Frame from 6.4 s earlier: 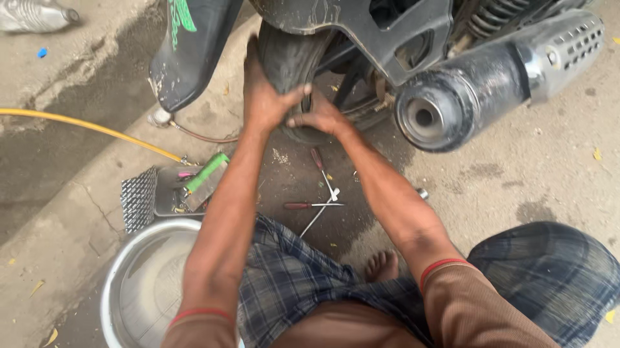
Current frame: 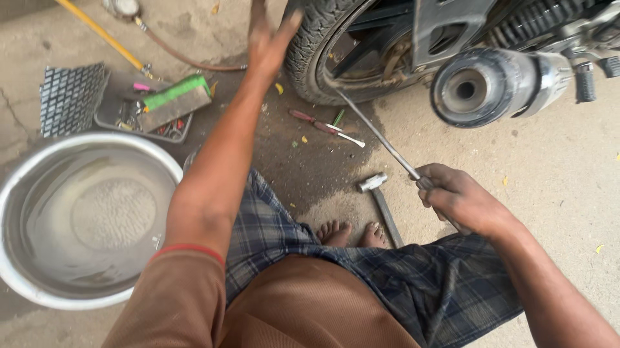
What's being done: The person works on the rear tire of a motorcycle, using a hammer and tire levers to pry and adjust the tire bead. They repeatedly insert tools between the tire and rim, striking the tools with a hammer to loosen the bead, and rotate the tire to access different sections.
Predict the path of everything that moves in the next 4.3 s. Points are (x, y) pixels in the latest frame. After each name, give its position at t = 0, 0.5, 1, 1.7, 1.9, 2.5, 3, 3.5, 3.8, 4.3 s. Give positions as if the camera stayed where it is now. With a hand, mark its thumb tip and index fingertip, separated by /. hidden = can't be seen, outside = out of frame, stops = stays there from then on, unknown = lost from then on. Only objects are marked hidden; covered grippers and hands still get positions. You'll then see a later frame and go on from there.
motorcycle rear wheel with black tire: (349, 48) (364, 32) (376, 33) (365, 33) (364, 32) (364, 37) (373, 24) (345, 32) (347, 45) (361, 53)
long steel tire lever: (402, 162) (428, 117) (466, 46) (399, 72) (404, 77) (391, 36) (392, 15) outside (427, 56) (435, 95)
left hand: (305, 4)/outside (335, 52)/outside (356, 25)/outside (349, 29)/outside (351, 26)/outside (349, 17)/outside (317, 58)/(274, 13) (312, 51)/(271, 17) (312, 54)/(270, 14) (385, 130)/(376, 66)
right hand: (420, 194)/(411, 183) (466, 169)/(461, 129) (513, 102)/(505, 58) (419, 137)/(414, 93) (429, 147)/(419, 99) (375, 101)/(380, 95) (390, 73)/(395, 61) (448, 41)/(451, 24) (455, 116)/(448, 78) (436, 113)/(449, 77)

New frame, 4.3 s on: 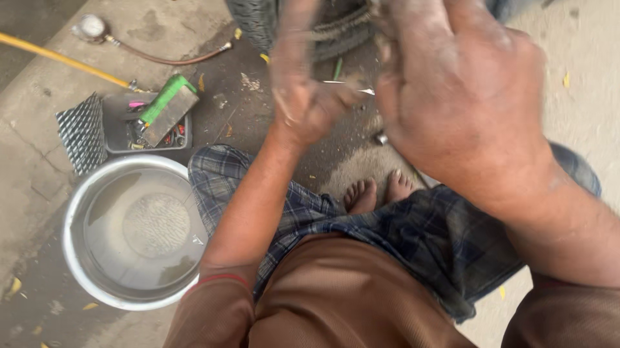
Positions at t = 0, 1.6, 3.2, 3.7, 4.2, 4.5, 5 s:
motorcycle rear wheel with black tire: (315, 21) (315, 21) outside outside outside stops
long steel tire lever: (380, 24) outside (210, 59) (214, 82) (236, 104) (262, 130) (285, 129)
left hand: (344, 86)/(320, 3) (275, 72)/(263, 35) (231, 140)/(215, 116) (234, 151)/(216, 126) (261, 168)/(257, 153) (271, 191)/(256, 143) (298, 148)/(312, 158)
right hand: (391, 49)/outside (344, 38)/(345, 37) (397, 12)/(398, 14) outside outside outside/(588, 15) outside

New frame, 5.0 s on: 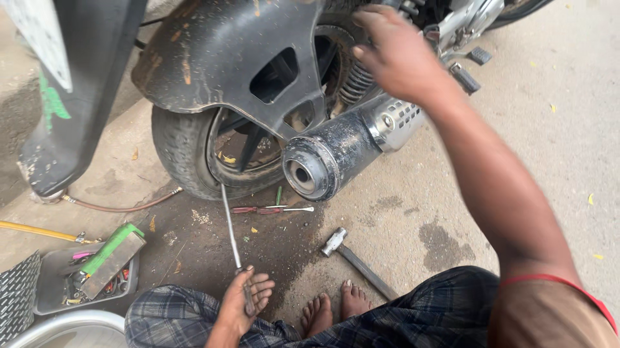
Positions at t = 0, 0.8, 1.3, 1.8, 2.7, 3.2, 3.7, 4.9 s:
motorcycle rear wheel with black tire: (247, 130) (251, 134) (251, 131) (236, 145) (247, 139) (245, 143) (244, 146) (236, 126)
long steel tire lever: (235, 253) (249, 257) (246, 254) (237, 242) (238, 194) (223, 180) (237, 200) (243, 186)
left hand: (249, 269)/(264, 277) (259, 270)/(266, 284) (258, 267)/(264, 281) (248, 266)/(258, 271) (156, 101)/(158, 90) unknown
right hand: (358, 52)/(360, 14) (336, 13)/outside (340, 5)/outside (379, 111)/(385, 92) (262, 259)/(262, 207) (248, 228)/(238, 184) (265, 243)/(263, 211) (259, 223)/(266, 187)

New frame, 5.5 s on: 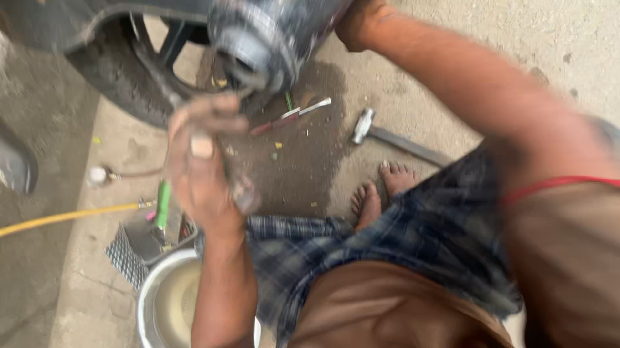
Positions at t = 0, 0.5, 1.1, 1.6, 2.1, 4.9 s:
long steel tire lever: (179, 104) (163, 134) (151, 116) (203, 101) (189, 76) hidden
left hand: (198, 149)/(237, 132) (217, 193)/(199, 195) (240, 203)/(223, 216) (239, 137)/(271, 143) (234, 117)/(239, 73) unknown
right hand: (344, 46)/(345, 36) (279, 51)/(263, 24) (280, 56)/(274, 31) (313, 123)/(303, 110) (195, 202)/(157, 99) (295, 107)/(301, 104)

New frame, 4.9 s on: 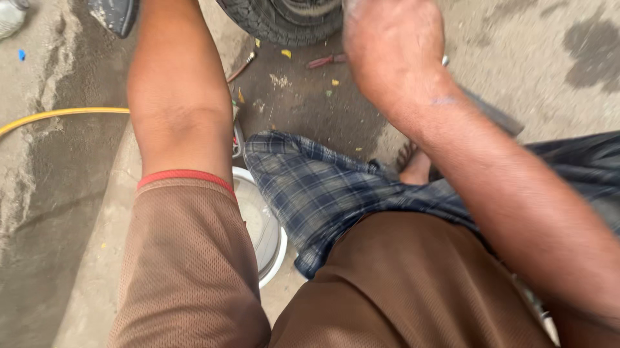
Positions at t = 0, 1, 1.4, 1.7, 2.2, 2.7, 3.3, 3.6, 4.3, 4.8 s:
red-handled lever with wide flat tip: (364, 53) (364, 53) (364, 53) (364, 53) (364, 53) (364, 53) (363, 49) (362, 47) (308, 89) (242, 244)

